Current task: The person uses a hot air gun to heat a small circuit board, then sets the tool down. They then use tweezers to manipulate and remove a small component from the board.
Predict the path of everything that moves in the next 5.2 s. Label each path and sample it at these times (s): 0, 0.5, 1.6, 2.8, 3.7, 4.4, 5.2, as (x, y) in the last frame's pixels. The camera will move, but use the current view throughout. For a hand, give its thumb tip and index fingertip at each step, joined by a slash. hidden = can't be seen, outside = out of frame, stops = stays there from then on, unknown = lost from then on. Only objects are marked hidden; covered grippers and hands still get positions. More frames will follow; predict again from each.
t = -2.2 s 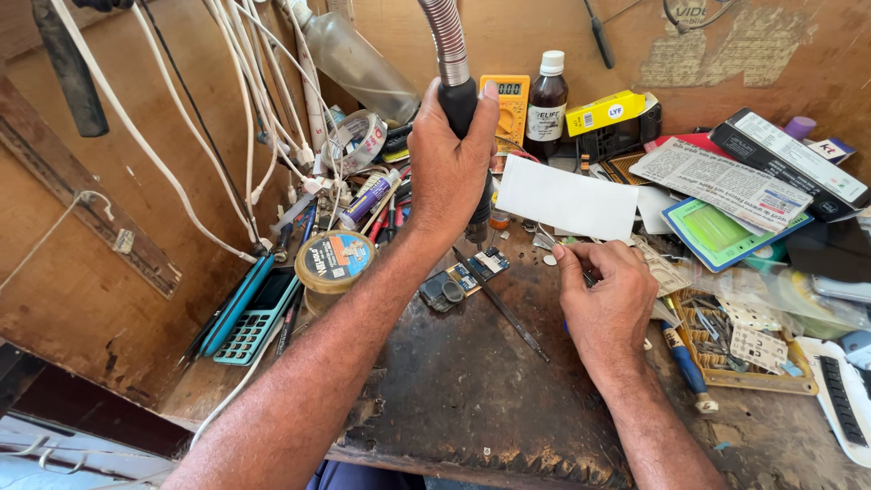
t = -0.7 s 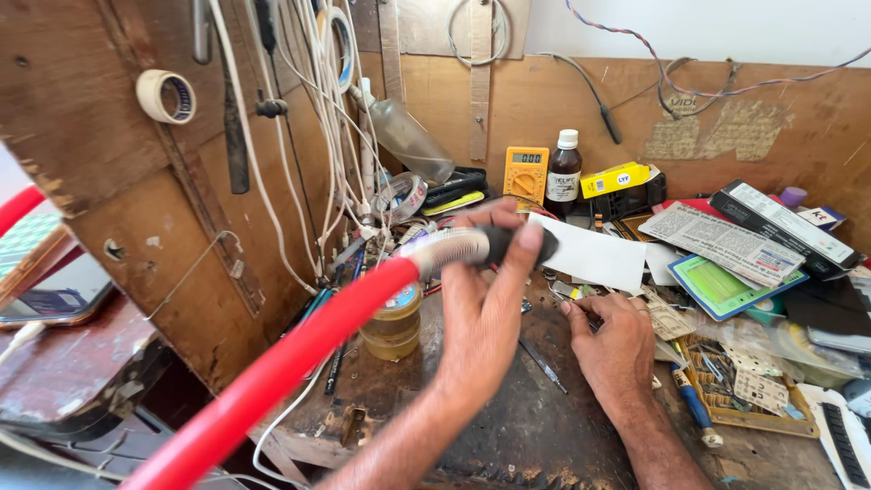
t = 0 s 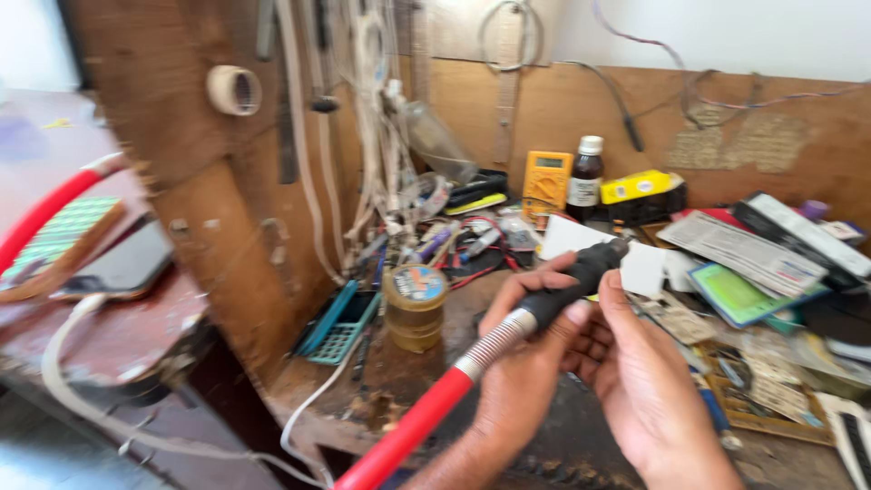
black hot air gun with red hose: (572, 283) (545, 284) (65, 139) hidden hidden hidden hidden
metal tweezers: (641, 334) (667, 332) stops
left hand: (583, 310)/(567, 288) (558, 320)/(493, 250) (93, 227)/(84, 218) (152, 162)/(165, 135) (584, 380)/(586, 337) (619, 376)/(623, 335) (742, 375)/(753, 355)
right hand: (622, 289)/(585, 302) (571, 260)/(554, 266) (248, 341)/(252, 331) (545, 422)/(518, 420) (691, 372)/(694, 362) (780, 378)/(770, 361) (785, 398)/(797, 396)

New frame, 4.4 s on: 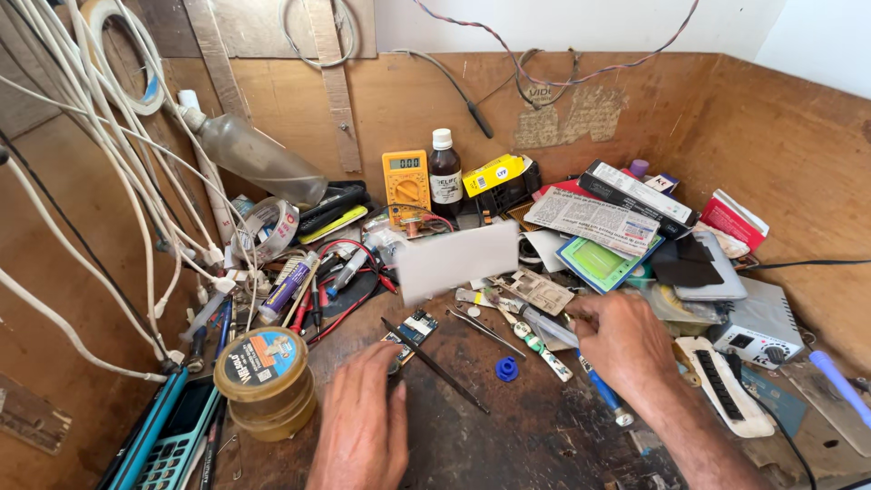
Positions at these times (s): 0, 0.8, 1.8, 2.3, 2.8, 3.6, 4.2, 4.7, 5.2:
small blue circuit board: (407, 339) (407, 339) (407, 339) (433, 244) (418, 306) (431, 349) (436, 347) stops
thin yellow screwdriver: hidden hidden (483, 260) (468, 236) (466, 290) (484, 306) (465, 351) (459, 350) (456, 351)
long dark metal file: (435, 366) (435, 366) hidden hidden (438, 292) (453, 305) stops
left hand: (398, 387)/(392, 340) (552, 330)/(561, 305) (488, 305)/(492, 306) (419, 262)/(396, 224) (405, 326)/(381, 285) (417, 374)/(390, 326) (420, 370)/(394, 324) (421, 371)/(394, 324) (432, 364)/(405, 329)
right hand: (579, 327)/(571, 310) (597, 339)/(608, 333) (463, 261)/(476, 245) (447, 257)/(472, 255) (456, 304)/(479, 302) (483, 321)/(504, 325) (458, 355)/(465, 353) (456, 356)/(464, 356) (452, 358)/(459, 355)

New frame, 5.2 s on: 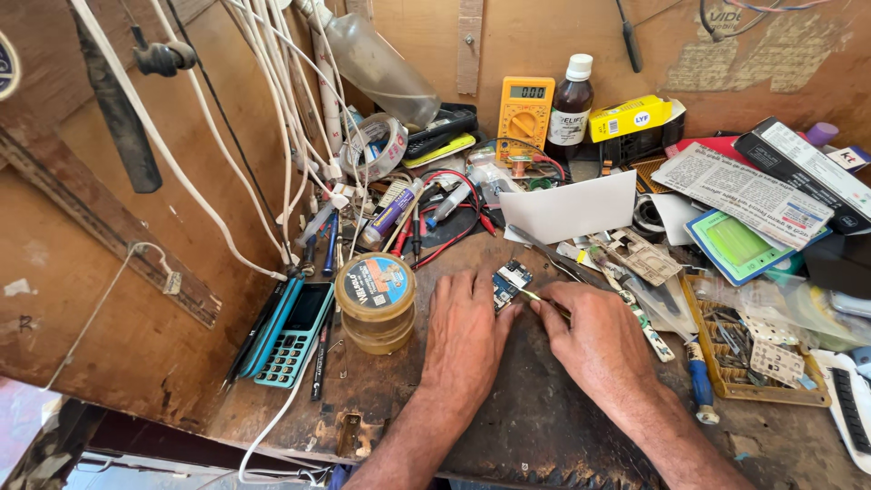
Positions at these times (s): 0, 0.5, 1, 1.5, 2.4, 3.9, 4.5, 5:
thin yellow screwdriver: (540, 301) (536, 299) (533, 297) (534, 298) (543, 304) (537, 300) (538, 285) (572, 313)
left hand: (512, 311)/(485, 266) (507, 306)/(485, 288) (506, 306)/(487, 287) (504, 306)/(485, 288) (511, 306)/(475, 254) (505, 293)/(479, 259) (516, 286)/(501, 273) (527, 307)/(501, 276)
right hand: (536, 308)/(542, 305) (534, 307)/(539, 304) (530, 302)/(538, 305) (529, 306)/(533, 298) (532, 303)/(531, 298) (526, 297)/(528, 292) (528, 285)/(531, 277) (563, 314)/(566, 305)

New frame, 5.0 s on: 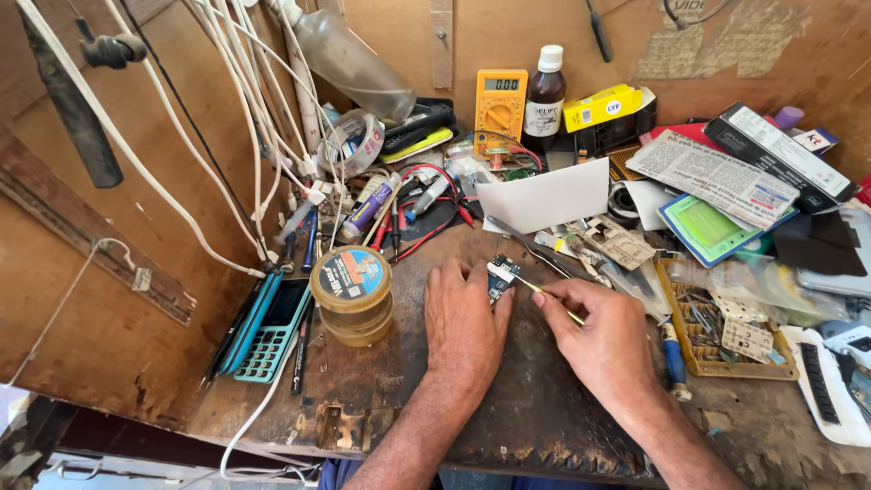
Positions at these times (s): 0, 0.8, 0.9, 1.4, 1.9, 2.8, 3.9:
thin yellow screwdriver: (551, 298) (533, 296) (534, 296) (533, 300) (533, 300) (528, 293) (545, 303)
left hand: (507, 294)/(482, 265) (506, 295)/(464, 229) (505, 299)/(455, 228) (500, 297)/(441, 220) (499, 291)/(436, 219) (499, 291)/(431, 223) (505, 297)/(469, 243)
right hand: (543, 299)/(546, 291) (525, 300)/(529, 293) (525, 301)/(525, 292) (522, 300)/(522, 293) (518, 297)/(518, 293) (525, 296)/(523, 290) (534, 302)/(535, 297)

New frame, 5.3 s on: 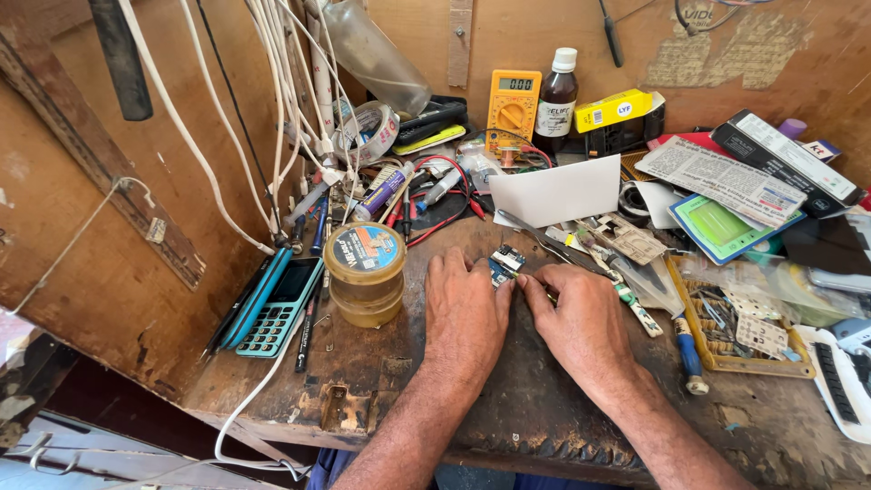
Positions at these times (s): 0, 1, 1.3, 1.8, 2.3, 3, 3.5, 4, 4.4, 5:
metal tweezers: hidden hidden hidden (554, 250) (554, 250) (569, 244) (529, 263) (522, 269) stops
thin yellow screwdriver: (531, 283) (524, 280) (531, 282) (546, 290) (545, 299) stops
right hand: (524, 282)/(532, 288) (520, 281)/(530, 286) (530, 286)/(537, 288) (549, 297)/(567, 298) (571, 265)/(581, 266) (583, 248)/(599, 246) (531, 275)/(533, 265) (528, 278)/(533, 273) (525, 276)/(536, 275) (526, 277)/(541, 277)

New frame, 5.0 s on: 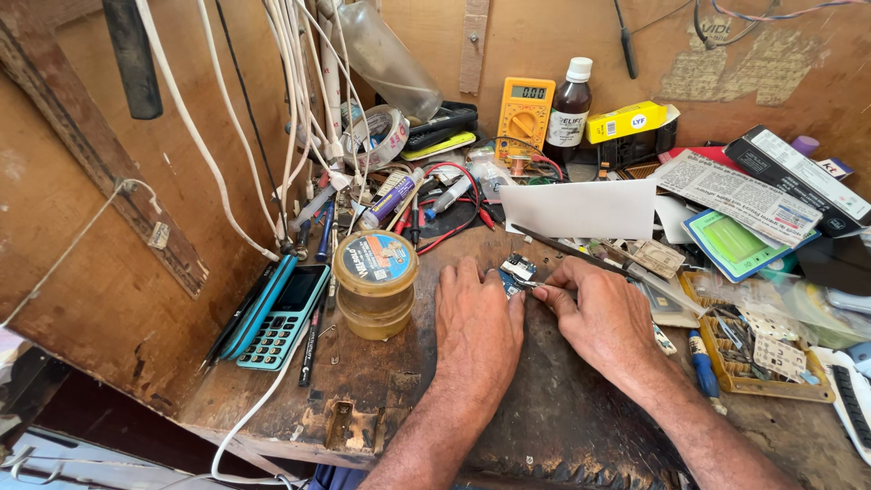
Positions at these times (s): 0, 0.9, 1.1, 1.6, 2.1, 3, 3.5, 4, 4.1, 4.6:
metal tweezers: (536, 284) (554, 281) (554, 279) (556, 282) (555, 280) (555, 282) (552, 282) (551, 276) (552, 281) (582, 302)
left hand: (519, 297)/(493, 283) (510, 261)/(507, 260) (508, 260)/(506, 261) (507, 263)/(503, 266) (506, 263)/(502, 266) (507, 264)/(502, 272) (505, 260)/(502, 265) (504, 257)/(498, 266) stops
right hand: (540, 293)/(554, 294) (551, 290)/(563, 290) (552, 290)/(565, 291) (550, 291)/(565, 292) (551, 291)/(564, 293) (550, 292)/(560, 296) (549, 289)/(557, 294) (548, 285)/(554, 290) (547, 287)/(556, 294) (565, 311)/(593, 308)

